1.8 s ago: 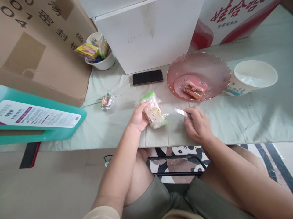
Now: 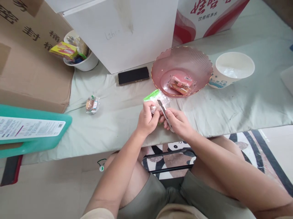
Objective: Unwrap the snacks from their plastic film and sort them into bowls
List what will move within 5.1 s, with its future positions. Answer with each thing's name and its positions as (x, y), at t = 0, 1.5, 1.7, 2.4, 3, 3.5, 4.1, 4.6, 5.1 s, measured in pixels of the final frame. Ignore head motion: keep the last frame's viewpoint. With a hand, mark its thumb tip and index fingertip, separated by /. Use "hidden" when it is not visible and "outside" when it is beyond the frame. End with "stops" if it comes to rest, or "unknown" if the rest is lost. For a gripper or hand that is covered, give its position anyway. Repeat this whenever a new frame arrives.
green-edged cracker packet: (156, 101) (147, 101) (145, 102) (138, 105) (150, 113) (154, 114) (160, 113) stops
white utility knife: (166, 116) (161, 116) (159, 117) (167, 114) (191, 108) stops
clear plastic film: (158, 100) (149, 99) (146, 99) (134, 101) (146, 109) (151, 113) (155, 113) (152, 112) (158, 128)
left hand: (157, 111)/(154, 107) (148, 106)/(141, 108) (144, 103)/(136, 106) (131, 103)/(121, 101) (141, 112)/(140, 107) (124, 108)/(123, 106) (136, 106)/(138, 105) (125, 110)/(128, 113) (134, 130)/(134, 133)
right hand: (164, 109)/(160, 118) (157, 117)/(160, 123) (157, 118)/(161, 125) (166, 114)/(166, 113) (159, 124)/(154, 109) (176, 113)/(175, 115) (177, 111)/(172, 107) (176, 115)/(175, 112) (172, 146)/(172, 147)

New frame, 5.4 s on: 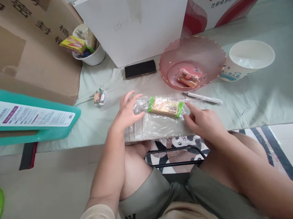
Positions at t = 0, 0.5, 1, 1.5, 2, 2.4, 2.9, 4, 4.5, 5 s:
green-edged cracker packet: (165, 107) (165, 110) (165, 112) (192, 62) (182, 74) stops
clear plastic film: (161, 120) (158, 119) (162, 119) (165, 116) (160, 115) (147, 123) (156, 114) (165, 106) (162, 104) (166, 104)
left hand: (142, 111)/(142, 97) (137, 92)/(138, 93) (137, 92)/(139, 93) (139, 92)/(141, 92) (127, 89)/(131, 97) (105, 87)/(120, 102) (125, 85)/(126, 93) (137, 87)/(133, 91) (121, 78)/(129, 86) (139, 95)/(138, 91)
right hand: (186, 115)/(183, 105) (168, 116)/(164, 104) (169, 118)/(166, 105) (191, 79)/(197, 55) (185, 113)/(189, 100) (159, 121)/(154, 106) (179, 94)/(176, 98) (198, 96)/(198, 82) (198, 90)/(193, 91) (192, 92)/(193, 92)

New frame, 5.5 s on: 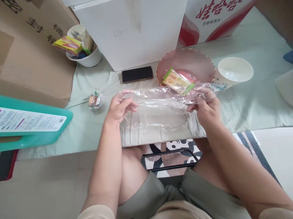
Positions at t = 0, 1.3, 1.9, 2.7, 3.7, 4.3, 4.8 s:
clear plastic film: (163, 108) (163, 115) (152, 115) (162, 111) (162, 112) (166, 106) (163, 114)
left hand: (135, 98)/(132, 93) (136, 105)/(133, 92) (125, 100)/(127, 87) (160, 110)/(158, 107) (153, 111)/(151, 93) (159, 108)/(159, 105) (150, 102)/(152, 107)
right hand: (193, 94)/(194, 92) (210, 104)/(208, 96) (155, 115)/(156, 115) (176, 105)/(174, 105) (172, 112)/(182, 92) (171, 112)/(169, 111) (180, 110)/(177, 117)

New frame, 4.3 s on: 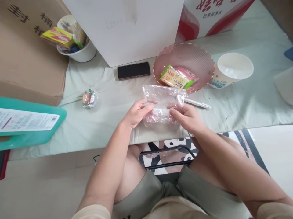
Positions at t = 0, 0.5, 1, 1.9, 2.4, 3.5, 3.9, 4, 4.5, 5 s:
clear plastic film: (163, 105) (160, 113) (166, 122) (180, 109) (178, 110) (272, 54) (230, 74) (231, 74) outside hidden
left hand: (156, 107)/(156, 104) (146, 100)/(148, 105) (159, 116)/(161, 103) (170, 109)/(171, 107) (176, 115)/(173, 105) (242, 58)/(255, 57) (230, 69)/(236, 67) (224, 74)/(232, 72) (265, 37)/(261, 40) (101, 101)/(93, 101)
right hand: (168, 111)/(167, 110) (177, 109)/(174, 116) (168, 130)/(171, 130) (186, 106)/(173, 112) (179, 112)/(172, 116) (211, 98)/(208, 98) (216, 94)/(211, 96) (213, 95)/(209, 97) (194, 102)/(191, 104) (146, 124)/(147, 125)

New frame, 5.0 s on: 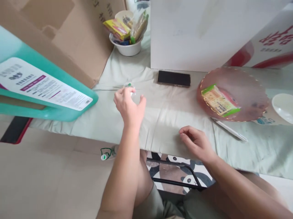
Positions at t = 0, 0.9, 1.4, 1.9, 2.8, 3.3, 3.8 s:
white utility knife: (230, 130) (228, 128) (214, 126) (217, 120) (228, 127) (226, 123) (225, 128)
small blue-and-white snack packet: (129, 90) (180, 111) (187, 114) (187, 121) (181, 112) (184, 113) (187, 113)
clear plastic film: (130, 91) (181, 112) (188, 116) (189, 123) (183, 115) (189, 115) (189, 113)
left hand: (143, 98)/(138, 95) (186, 106)/(187, 103) (194, 123)/(198, 106) (196, 121)/(196, 118) (189, 107)/(181, 98) (184, 122)/(191, 108) (186, 122)/(197, 110)
right hand: (181, 135)/(180, 136) (227, 133)/(228, 126) (206, 129)/(206, 120) (203, 119)/(205, 118) (203, 127)/(206, 130) (215, 121)/(201, 121) (208, 119)/(198, 127)

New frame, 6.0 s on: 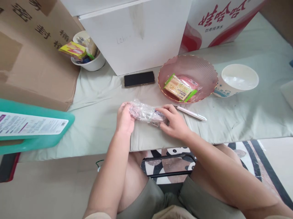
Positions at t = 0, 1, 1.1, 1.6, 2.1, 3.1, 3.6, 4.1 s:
small blue-and-white snack packet: (157, 116) (160, 117) (158, 116) (157, 116) (160, 121) (161, 126) (168, 126) (229, 89)
clear plastic film: (145, 113) (151, 117) (153, 116) (151, 117) (158, 115) (149, 114) (151, 113) (161, 119)
left hand: (133, 104)/(130, 105) (139, 105)/(138, 106) (135, 104)/(135, 106) (143, 121)/(142, 112) (145, 113)/(141, 105) (138, 99)/(138, 107) (130, 96)/(131, 105) (137, 98)/(136, 105)
right hand: (162, 122)/(154, 111) (175, 117)/(172, 119) (182, 117)/(179, 118) (176, 120)/(173, 115) (191, 98)/(186, 96) (160, 131)/(161, 121) (168, 132)/(162, 122) (219, 95)/(230, 77)

